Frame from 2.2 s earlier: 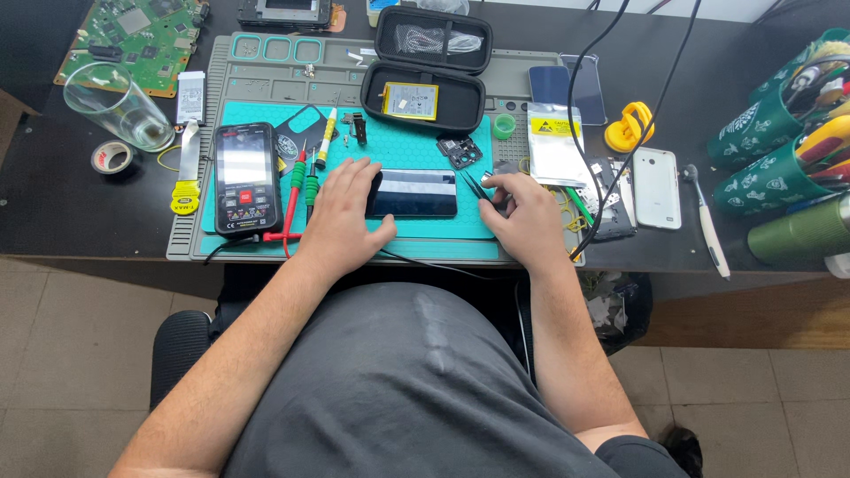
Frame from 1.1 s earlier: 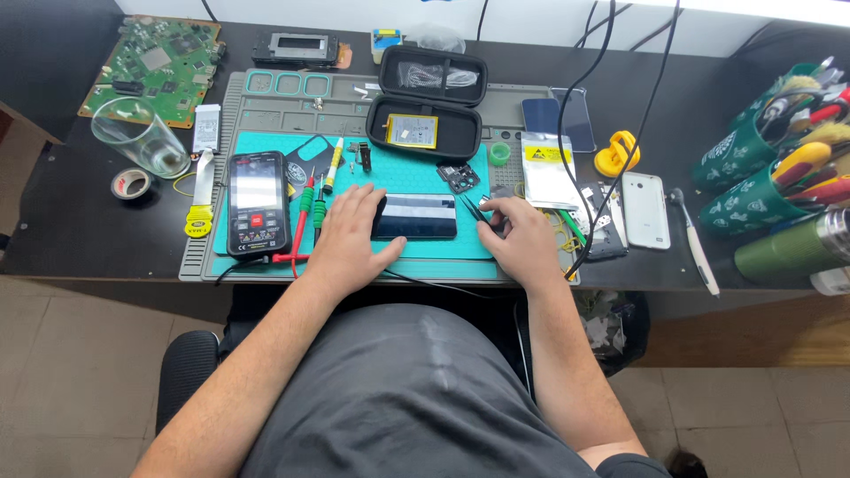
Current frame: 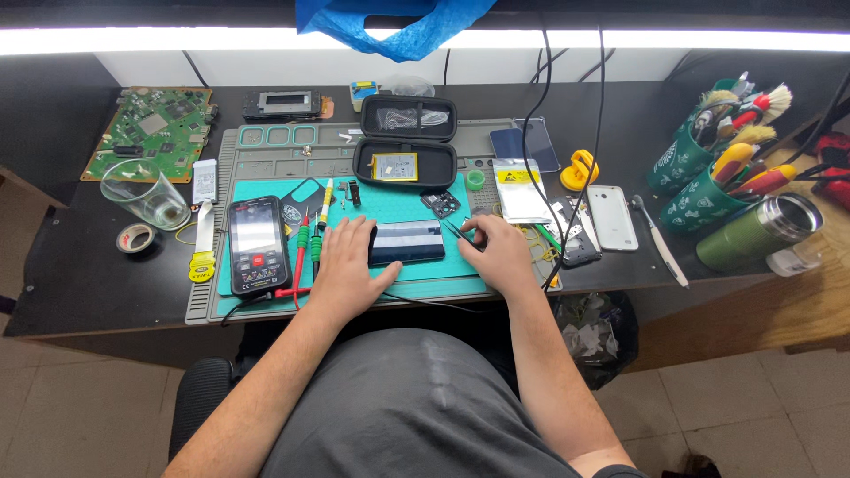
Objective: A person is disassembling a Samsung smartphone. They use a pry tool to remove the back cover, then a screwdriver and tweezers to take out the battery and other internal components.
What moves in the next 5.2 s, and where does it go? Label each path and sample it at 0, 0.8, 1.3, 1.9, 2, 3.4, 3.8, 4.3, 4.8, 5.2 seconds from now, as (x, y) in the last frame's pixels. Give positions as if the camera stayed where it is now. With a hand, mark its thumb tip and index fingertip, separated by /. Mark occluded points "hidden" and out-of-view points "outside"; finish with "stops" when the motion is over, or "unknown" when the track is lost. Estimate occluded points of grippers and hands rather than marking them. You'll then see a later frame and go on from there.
black tweezers: (461, 234) (462, 230) (473, 212) (479, 242) (479, 242) (488, 250) (485, 248) (485, 247) (479, 246) (478, 246)
left hand: (396, 268)/(375, 224) (398, 266)/(376, 223) (398, 270)/(383, 224) (391, 257)/(378, 231) (392, 259)/(381, 236) (397, 265)/(404, 233) (389, 267)/(367, 207) (410, 272)/(374, 207) stops
right hand: (460, 242)/(463, 232) (464, 239)/(465, 228) (484, 220)/(475, 211) (456, 246)/(456, 241) (456, 246)/(455, 240) (455, 272)/(459, 215) (453, 266)/(465, 208) (455, 260)/(469, 203) stops

